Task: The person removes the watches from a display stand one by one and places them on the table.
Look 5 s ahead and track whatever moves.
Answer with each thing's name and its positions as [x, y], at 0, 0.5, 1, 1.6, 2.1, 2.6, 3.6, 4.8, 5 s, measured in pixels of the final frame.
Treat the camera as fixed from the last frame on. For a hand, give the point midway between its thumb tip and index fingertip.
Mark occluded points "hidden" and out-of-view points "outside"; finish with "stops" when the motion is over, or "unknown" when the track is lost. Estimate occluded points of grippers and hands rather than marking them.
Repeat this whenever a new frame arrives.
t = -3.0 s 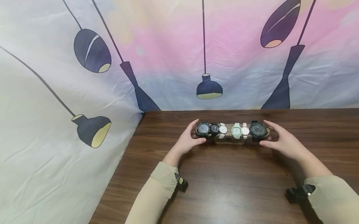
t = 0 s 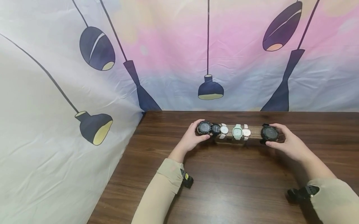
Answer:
large black digital watch: [269, 134] [272, 135] [273, 135] [273, 142] [277, 145] [280, 149] [286, 158] stops
right hand: [265, 134] [269, 135] [268, 135] [272, 141] [279, 145] [284, 149] [291, 157] [294, 156] [294, 153]

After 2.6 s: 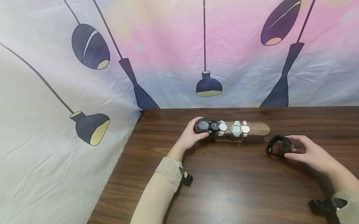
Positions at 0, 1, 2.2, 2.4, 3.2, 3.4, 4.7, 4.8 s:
large black digital watch: [279, 146] [286, 155] [287, 154] [286, 158] stops
right hand: [284, 146] [291, 153] [294, 153] [294, 150] [280, 134] [274, 133] [252, 129] [251, 129]

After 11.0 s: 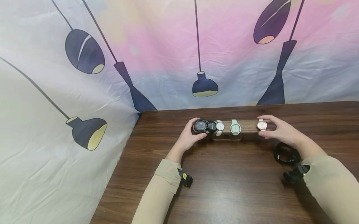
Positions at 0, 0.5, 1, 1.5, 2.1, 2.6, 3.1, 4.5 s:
round rose-gold watch with pale strap: [262, 126] [268, 124] [274, 123] [270, 133] [261, 144] [255, 148] [254, 154] [251, 158]
right hand: [255, 125] [259, 124] [265, 123] [262, 132] [253, 142] [248, 147] [248, 153] [244, 155]

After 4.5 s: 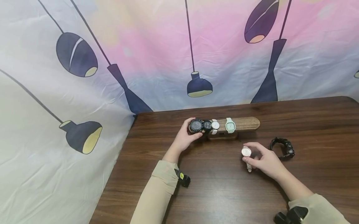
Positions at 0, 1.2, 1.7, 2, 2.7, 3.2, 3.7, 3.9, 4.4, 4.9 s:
round rose-gold watch with pale strap: [247, 156] [240, 163] [238, 164] [237, 164] [235, 159] [240, 160] [243, 159] [240, 169] stops
right hand: [240, 153] [231, 161] [227, 165] [227, 165] [229, 158] [233, 156] [238, 155] [238, 157] [228, 160] [226, 161]

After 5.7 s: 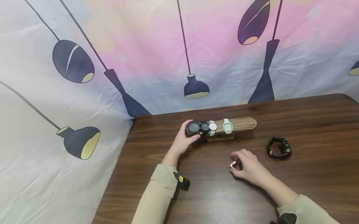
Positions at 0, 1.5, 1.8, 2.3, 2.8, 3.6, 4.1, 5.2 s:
round rose-gold watch with pale strap: [234, 166] [238, 154] [239, 151] [244, 157] [244, 162] [247, 160] [251, 156] [251, 155]
right hand: [227, 164] [233, 151] [235, 149] [240, 154] [243, 161] [247, 161] [252, 157] [257, 139]

